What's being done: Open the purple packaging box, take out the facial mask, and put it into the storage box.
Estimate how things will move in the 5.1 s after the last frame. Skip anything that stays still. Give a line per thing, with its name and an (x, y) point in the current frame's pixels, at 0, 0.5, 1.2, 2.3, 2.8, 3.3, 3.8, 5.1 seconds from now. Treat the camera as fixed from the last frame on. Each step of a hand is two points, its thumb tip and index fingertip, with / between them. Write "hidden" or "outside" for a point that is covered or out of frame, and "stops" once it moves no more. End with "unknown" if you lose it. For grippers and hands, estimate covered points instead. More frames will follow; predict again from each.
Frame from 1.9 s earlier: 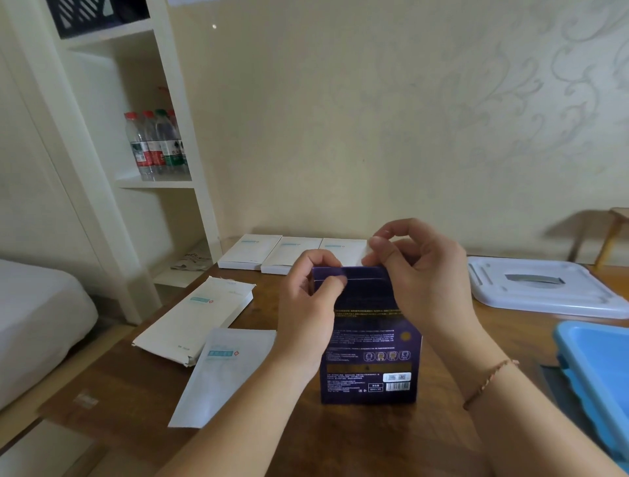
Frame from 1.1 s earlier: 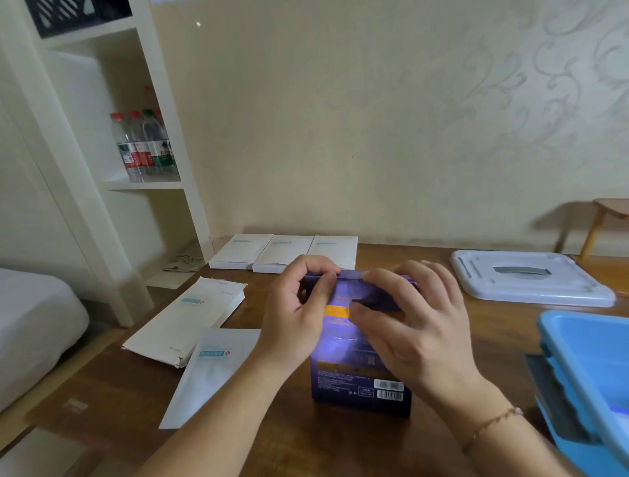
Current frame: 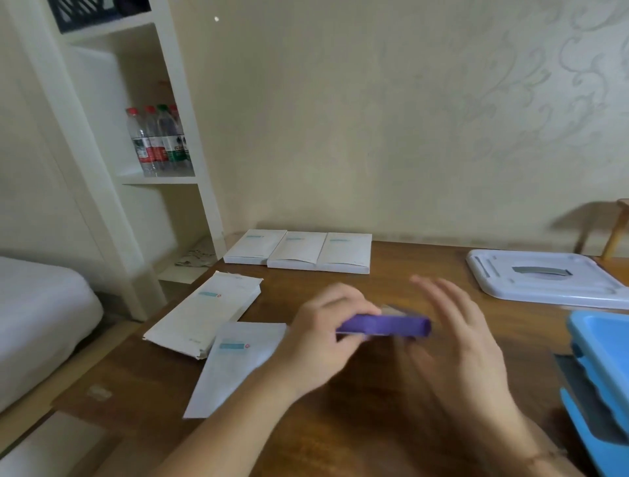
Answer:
stack of white facial mask sachets: (234, 366) (234, 366) (248, 371) (247, 370) (250, 347) (251, 345) (364, 259) outside
left hand: (369, 333)/(379, 307) (233, 329)/(222, 326) (238, 357)/(222, 330) (240, 353)/(226, 331) (257, 332)/(241, 305) (262, 328)/(239, 311) (328, 257)/(320, 244) outside
right hand: (406, 339)/(408, 292) (405, 375)/(392, 349) (269, 367)/(291, 338) (272, 348)/(284, 322) (266, 344)/(274, 312) (257, 353)/(272, 318) (368, 292)/(398, 257) outside

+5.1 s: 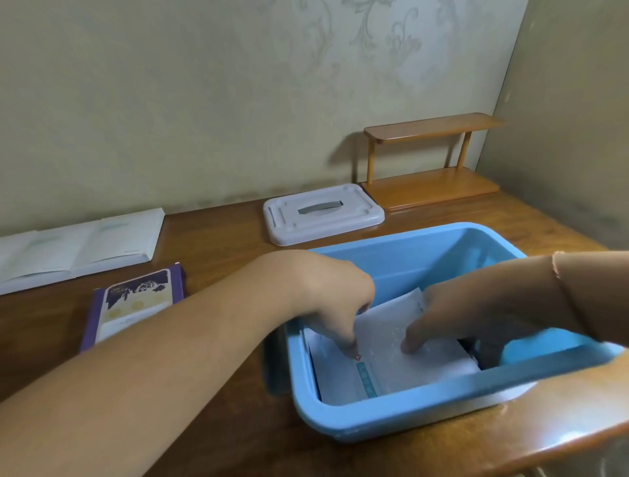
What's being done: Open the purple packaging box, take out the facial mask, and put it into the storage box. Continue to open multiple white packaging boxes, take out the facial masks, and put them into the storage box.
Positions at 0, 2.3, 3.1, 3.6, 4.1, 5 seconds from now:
purple packaging box: (135, 310) (136, 325) outside outside outside outside
stack of white facial mask sachets: (388, 352) (358, 302) hidden hidden hidden hidden
white packaging box: (120, 239) (120, 239) (120, 239) (120, 239) (116, 238) (136, 331)
left hand: (364, 351)/(353, 312) (191, 350)/(170, 296) outside outside outside (107, 343)/(69, 312)
right hand: (405, 352)/(406, 343) outside outside/(11, 344) outside (95, 271)/(102, 244) (131, 339)/(176, 315)

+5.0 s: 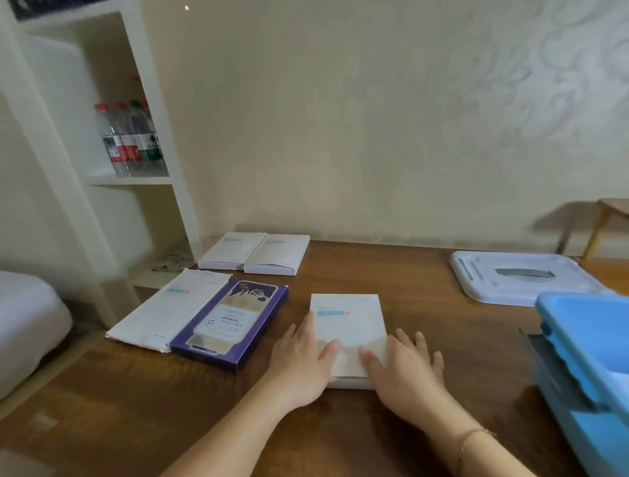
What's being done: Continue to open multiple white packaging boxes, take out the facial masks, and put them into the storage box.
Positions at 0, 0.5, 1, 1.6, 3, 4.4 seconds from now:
white packaging box: (348, 336) (346, 358) (305, 383) (342, 430) (335, 450) (353, 396)
left hand: (338, 338)/(312, 303) (341, 356)/(316, 312) (324, 415)/(308, 364) (324, 400)/(347, 362) (331, 421)/(359, 433) (336, 335)/(322, 291)
right hand: (364, 343)/(385, 335) (362, 405)/(374, 340) (320, 426)/(320, 379) (325, 366)/(332, 327) (360, 383)/(354, 393) (363, 356)/(386, 278)

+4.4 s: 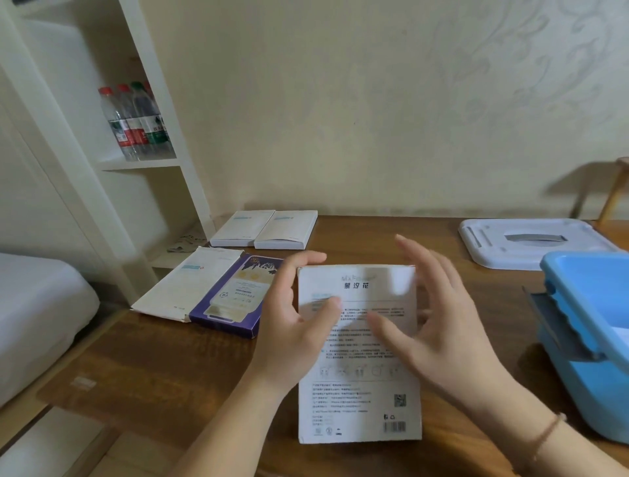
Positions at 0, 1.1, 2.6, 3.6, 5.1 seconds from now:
white packaging box: (359, 352) (361, 358) (366, 353) (370, 353) (370, 345)
left hand: (342, 297)/(327, 256) (344, 291)/(326, 256) (338, 292)/(346, 270) (359, 303)/(360, 311) (346, 218)/(353, 234)
right hand: (368, 315)/(389, 241) (387, 286)/(379, 259) (392, 291)/(405, 303) (393, 313)/(372, 302) (401, 320)/(411, 257)

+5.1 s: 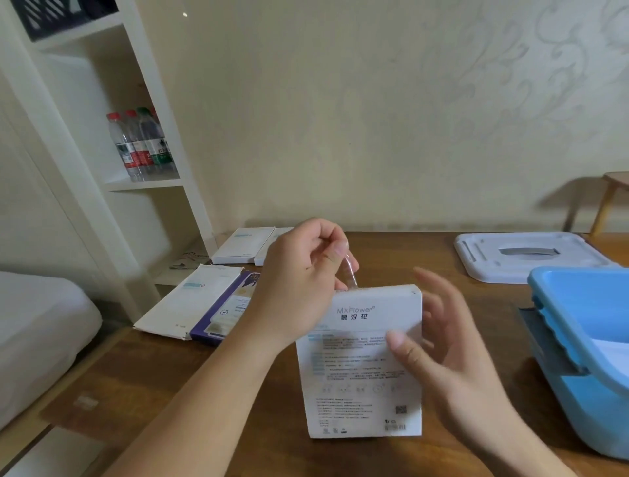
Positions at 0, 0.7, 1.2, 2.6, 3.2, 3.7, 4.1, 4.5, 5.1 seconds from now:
white packaging box: (361, 361) (357, 370) (356, 374) (355, 372) (359, 374) (356, 372) (361, 376) stops
left hand: (337, 239)/(343, 254) (299, 282)/(329, 291) (330, 317)/(324, 308) (331, 310)/(322, 293) (335, 320)/(323, 293) (334, 313)/(322, 294) (340, 322)/(330, 298) (342, 323)/(331, 300) (349, 314)/(351, 312)
right hand: (389, 337)/(399, 275) (349, 294)/(345, 301) (350, 255)/(344, 245) (391, 310)/(362, 287) (395, 301)/(372, 277) (369, 304)/(324, 230) (371, 318)/(346, 241) (383, 313)/(344, 248) (388, 322)/(360, 267)

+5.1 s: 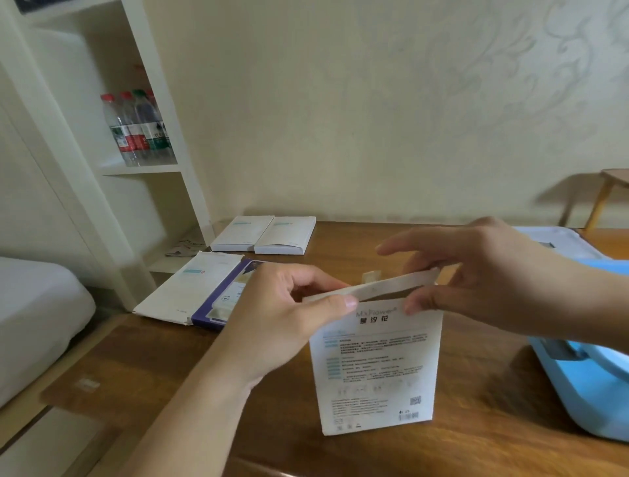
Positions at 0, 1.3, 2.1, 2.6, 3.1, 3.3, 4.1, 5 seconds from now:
white packaging box: (375, 356) (334, 333) (333, 333) (355, 338) (335, 344) (336, 344) (320, 327) (397, 313)
stack of white facial mask sachets: hidden (346, 334) (334, 345) (345, 364) (362, 370) (356, 370) (404, 356) outside
left hand: (362, 297)/(363, 296) (304, 313)/(324, 329) (300, 350)/(328, 329) (333, 357)/(358, 323) (360, 371)/(377, 324) (362, 374)/(379, 326) (355, 379)/(372, 327) outside/(625, 178)
right hand: (400, 305)/(373, 252) (367, 299)/(387, 291) (389, 301)/(391, 298) (353, 346)/(347, 353) (349, 353)/(353, 358) (347, 354)/(368, 378) (420, 358)/(423, 339) outside

